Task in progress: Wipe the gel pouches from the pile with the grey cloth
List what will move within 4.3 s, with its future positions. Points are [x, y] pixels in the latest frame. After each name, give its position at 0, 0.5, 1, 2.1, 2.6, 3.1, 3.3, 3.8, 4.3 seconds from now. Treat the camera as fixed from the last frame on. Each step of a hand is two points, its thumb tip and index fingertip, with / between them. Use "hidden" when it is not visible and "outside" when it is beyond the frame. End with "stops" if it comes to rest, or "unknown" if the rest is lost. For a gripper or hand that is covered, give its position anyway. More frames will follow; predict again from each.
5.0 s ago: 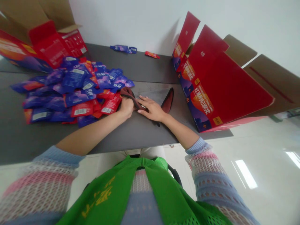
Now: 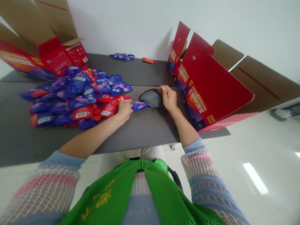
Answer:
grey cloth with dark red underside: [154, 98] [156, 97] [156, 99] [150, 113] [146, 116] [146, 112] [146, 110] [151, 101] [147, 108]
blue gel pouch: [139, 106] [87, 60] [81, 84] hidden hidden hidden hidden hidden hidden
left hand: [134, 105]/[134, 101] [80, 75]/[68, 55] [83, 92]/[88, 84] [111, 53]/[108, 55] [123, 61]/[118, 61] [125, 69]/[123, 68] [120, 73]/[120, 72] [110, 64]/[108, 63] [106, 47]/[99, 45]
right hand: [163, 88]/[158, 90] [165, 89]/[162, 88] [163, 91]/[160, 90] [145, 106]/[145, 107] [141, 106]/[141, 106] [144, 103]/[146, 99] [145, 101]/[148, 98] [147, 92]/[150, 90] [142, 97]/[145, 89]

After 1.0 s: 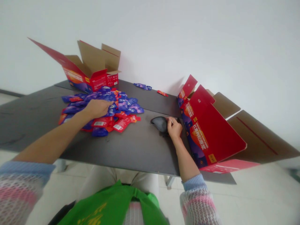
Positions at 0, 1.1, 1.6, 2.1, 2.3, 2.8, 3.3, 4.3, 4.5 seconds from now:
grey cloth with dark red underside: [162, 124] [154, 135] [151, 136] [151, 133] [151, 132] [158, 124] [153, 129] [157, 133] [157, 133]
blue gel pouch: [137, 84] [137, 84] [137, 84] [137, 84] [137, 84] [137, 84] [137, 84] [143, 83] [143, 84]
left hand: [107, 106]/[113, 101] [136, 84]/[133, 84] [142, 89]/[139, 89] [142, 95]/[141, 94] [137, 97]/[138, 97] [133, 90]/[131, 89] [134, 79]/[129, 77] [141, 83]/[140, 83] [142, 87]/[141, 85]
right hand: [170, 119]/[168, 118] [151, 129]/[151, 129] [148, 128]/[148, 128] [151, 125]/[153, 123] [152, 125]/[155, 122] [156, 117]/[159, 116] [150, 120]/[155, 115] [166, 93]/[168, 92] [168, 96]/[170, 96]

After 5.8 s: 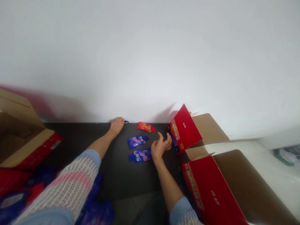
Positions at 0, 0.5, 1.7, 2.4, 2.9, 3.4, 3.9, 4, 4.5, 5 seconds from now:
grey cloth with dark red underside: [152, 211] [152, 211] [152, 211] outside outside [141, 215] outside outside outside outside
blue gel pouch: [125, 122] [131, 126] [120, 167] [113, 173] [132, 185] outside outside outside outside outside
blue gel pouch: [138, 141] [138, 141] [132, 174] stops
red gel pouch: [146, 128] [143, 126] [135, 164] [140, 165] stops
left hand: [124, 123]/[124, 124] [126, 128]/[124, 128] [117, 174]/[114, 165] [109, 171]/[106, 164] [118, 189]/[116, 174] outside unknown
right hand: [158, 143]/[159, 134] [148, 128]/[151, 124] [140, 168]/[140, 157] outside/[142, 215] outside/[142, 214] outside outside outside outside outside

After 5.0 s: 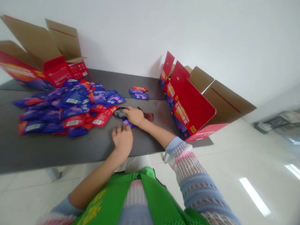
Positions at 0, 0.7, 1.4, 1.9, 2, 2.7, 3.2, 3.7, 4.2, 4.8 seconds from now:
grey cloth with dark red underside: [134, 114] [146, 129] [139, 121] [145, 110] [149, 111] [142, 118] [148, 112] [133, 118] [151, 118] [134, 117]
blue gel pouch: [128, 124] [133, 119] [131, 115] [133, 120] [134, 119] [127, 123] [132, 118] stops
left hand: [127, 131]/[128, 128] [126, 134]/[129, 127] [124, 133]/[126, 129] [127, 132]/[127, 123] [129, 131]/[130, 121] [125, 130]/[128, 125] [126, 128]/[129, 121] [129, 132]/[130, 129] [130, 132]/[132, 127] [130, 133]/[130, 131]
right hand: [126, 115]/[123, 113] [142, 133]/[137, 130] [129, 129]/[127, 124] [134, 112]/[135, 108] [137, 111]/[138, 106] [131, 123]/[130, 117] [136, 111]/[139, 109] [128, 124]/[125, 122] [148, 121]/[147, 120] [125, 125]/[126, 120]

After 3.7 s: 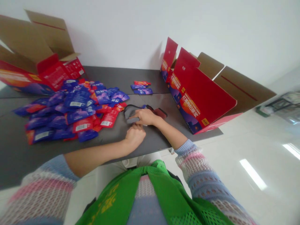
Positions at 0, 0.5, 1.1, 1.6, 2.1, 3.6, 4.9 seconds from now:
grey cloth with dark red underside: [142, 116] [159, 114] [142, 115] [159, 108] [142, 115] [158, 106] [148, 105]
blue gel pouch: [139, 115] [139, 114] [139, 114] [139, 114] [140, 108] [138, 114] [137, 116]
right hand: [136, 122]/[133, 120] [156, 117]/[154, 115] [134, 123]/[133, 118] [149, 106]/[152, 106] [136, 123]/[132, 116] [148, 105]/[150, 103] [145, 107]/[143, 102]

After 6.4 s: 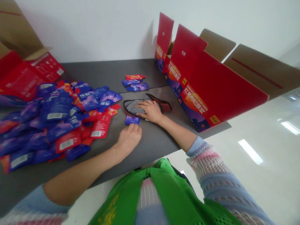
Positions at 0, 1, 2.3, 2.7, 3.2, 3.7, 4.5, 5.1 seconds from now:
grey cloth with dark red underside: [144, 108] [147, 106] [139, 114] [157, 102] [136, 116] [153, 103] [138, 115] [152, 110]
blue gel pouch: [132, 119] [132, 118] [124, 126] [132, 117] [125, 126] [132, 119] [122, 125] hidden
left hand: [135, 132]/[137, 133] [133, 130]/[136, 131] [122, 121]/[121, 119] [122, 118]/[125, 117] [123, 122]/[125, 117] [124, 119]/[125, 118] [123, 119]/[124, 116] unknown
right hand: [136, 114]/[135, 107] [144, 111]/[137, 106] [127, 125]/[125, 116] [150, 100]/[147, 97] [131, 124]/[126, 116] [143, 106]/[144, 101] [133, 130]/[125, 122] [151, 110]/[143, 110]

